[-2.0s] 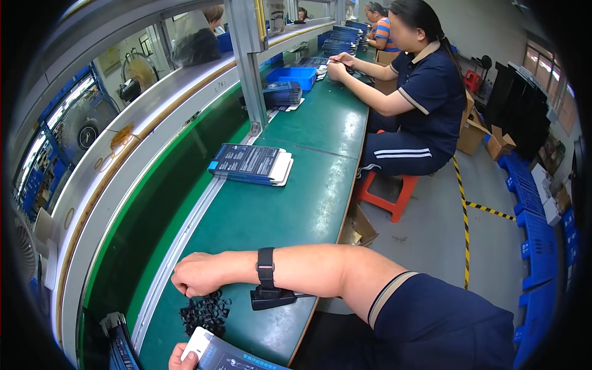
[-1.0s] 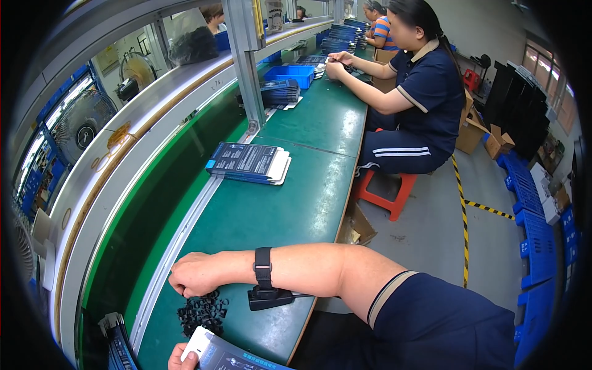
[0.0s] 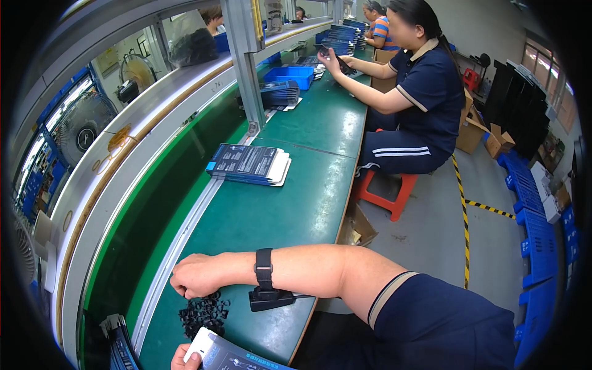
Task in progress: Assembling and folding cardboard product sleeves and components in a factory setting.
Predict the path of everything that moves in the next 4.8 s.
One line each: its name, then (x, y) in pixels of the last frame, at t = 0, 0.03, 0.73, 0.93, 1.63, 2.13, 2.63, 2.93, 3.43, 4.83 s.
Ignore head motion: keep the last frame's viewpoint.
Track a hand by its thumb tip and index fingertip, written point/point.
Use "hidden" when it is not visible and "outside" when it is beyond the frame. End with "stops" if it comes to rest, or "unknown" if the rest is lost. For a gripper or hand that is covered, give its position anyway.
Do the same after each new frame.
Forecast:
dark blue printed cardboard sleeve: (236, 359) (236, 359) (236, 358) (235, 359) (235, 360) (237, 359) (233, 356) (234, 359) (237, 364) (222, 352)

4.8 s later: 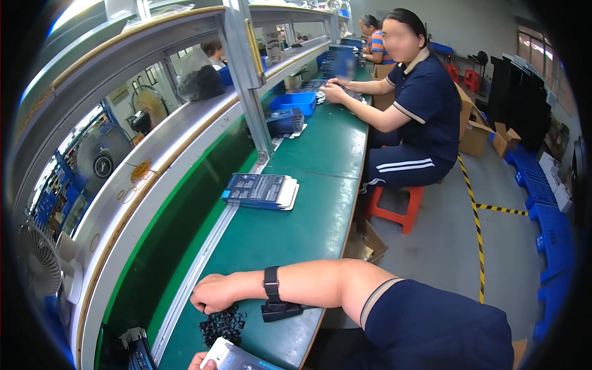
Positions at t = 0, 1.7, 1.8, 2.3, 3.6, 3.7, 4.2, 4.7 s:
left hand: (211, 359)/(215, 355) (207, 355)/(214, 356) (206, 356)/(213, 357) (199, 358)/(205, 353) (179, 356)/(183, 342) (179, 356)/(183, 343) (182, 355)/(185, 341) (184, 355)/(187, 341)

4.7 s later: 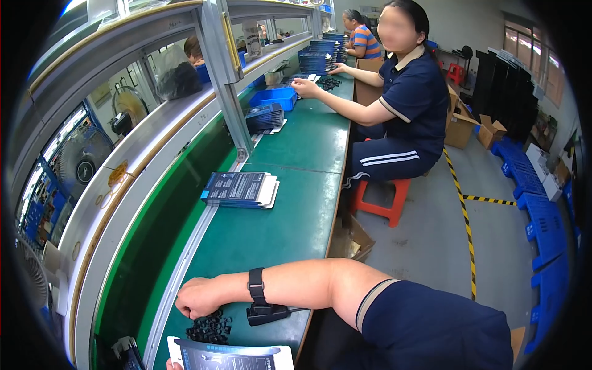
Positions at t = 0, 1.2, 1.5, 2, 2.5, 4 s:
dark blue printed cardboard sleeve: (230, 358) (221, 348) (211, 341) (187, 326) (168, 325) (218, 311)
left hand: (173, 363)/(176, 348) (172, 363)/(174, 349) (169, 364)/(170, 350) (163, 367)/(165, 354) (162, 365)/(153, 348) (200, 368)/(196, 354)
right hand: (195, 317)/(194, 314) (193, 312)/(192, 311) (192, 310)/(191, 308) (183, 279)/(183, 278) (177, 219)/(175, 215) (193, 352)/(187, 347)

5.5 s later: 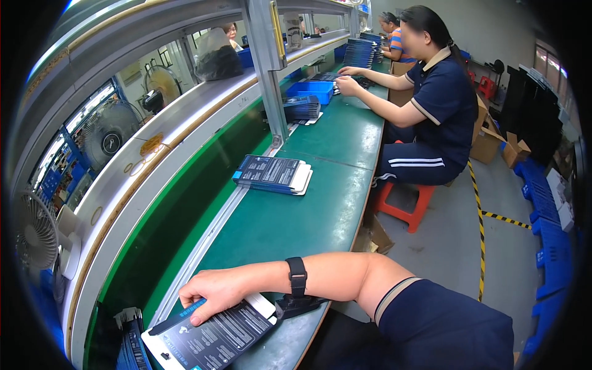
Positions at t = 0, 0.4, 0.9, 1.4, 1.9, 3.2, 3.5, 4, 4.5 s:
dark blue printed cardboard sleeve: (213, 333) (210, 336) (187, 332) (181, 344) (193, 339) (221, 341) (224, 352) (204, 357) (227, 362)
left hand: (167, 352)/(158, 335) (166, 351)/(159, 334) (156, 359)/(162, 332) (174, 363)/(189, 333) (181, 366)/(205, 320) (183, 343)/(173, 330) (174, 350)/(162, 332) (154, 349)/(154, 337) (154, 354)/(161, 340)
right hand: (200, 324)/(198, 310) (202, 328)/(194, 313) (180, 319)/(174, 314) (184, 334)/(170, 317) (181, 297)/(175, 300) (191, 306)/(183, 296) (195, 315)/(188, 306) (196, 346)/(186, 330) (202, 365)/(203, 361)

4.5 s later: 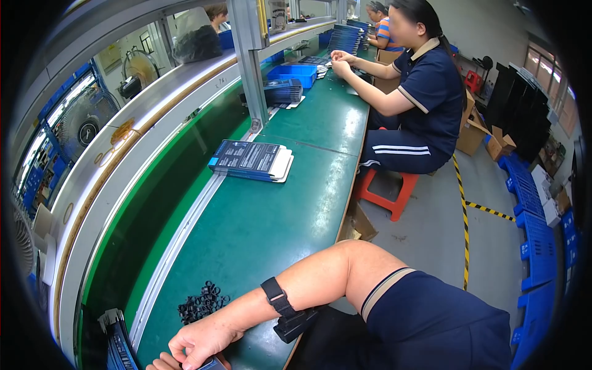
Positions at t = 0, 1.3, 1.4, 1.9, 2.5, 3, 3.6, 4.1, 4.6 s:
dark blue printed cardboard sleeve: (213, 364) (154, 328) (156, 327) (157, 325) (157, 330) (162, 323) (164, 310) (161, 300) (218, 312)
left hand: (138, 361)/(143, 345) (184, 349)/(128, 327) (184, 351)/(129, 327) (183, 350)/(141, 329) (174, 358)/(139, 331) unknown
right hand: (187, 369)/(188, 365) (154, 297)/(143, 279) (152, 295)/(142, 280) (156, 289)/(139, 276) (160, 295)/(134, 282) (181, 300)/(146, 278) (173, 264)/(168, 257) (187, 257)/(169, 240) (187, 246)/(175, 246)

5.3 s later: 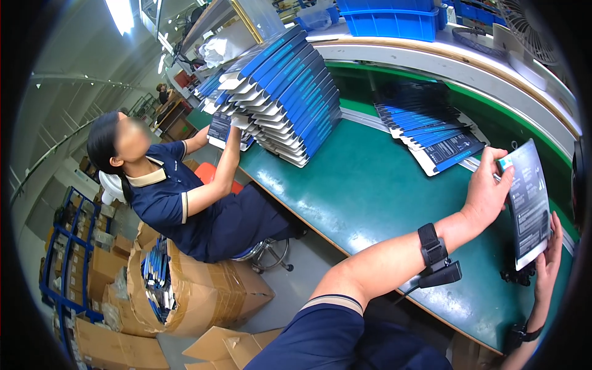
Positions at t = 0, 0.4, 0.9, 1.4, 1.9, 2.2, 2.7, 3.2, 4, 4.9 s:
dark blue printed cardboard sleeve: (528, 203) (526, 196) (524, 200) (523, 201) (569, 200) hidden hidden hidden hidden hidden
dark blue printed cardboard sleeve: (450, 150) (450, 150) (450, 150) (450, 150) (450, 150) (450, 150) (450, 150) (450, 150) (465, 148) (517, 275)
left hand: (511, 170)/(504, 155) (504, 167)/(491, 161) (506, 168)/(494, 165) (509, 175)/(498, 170) (490, 163)/(484, 151) (497, 173)/(490, 152) (495, 183)/(491, 151) (478, 168)/(484, 142) (446, 151)/(452, 137) (514, 271)/(516, 275)
right hand: (542, 253)/(556, 214) (526, 259)/(547, 212) unknown

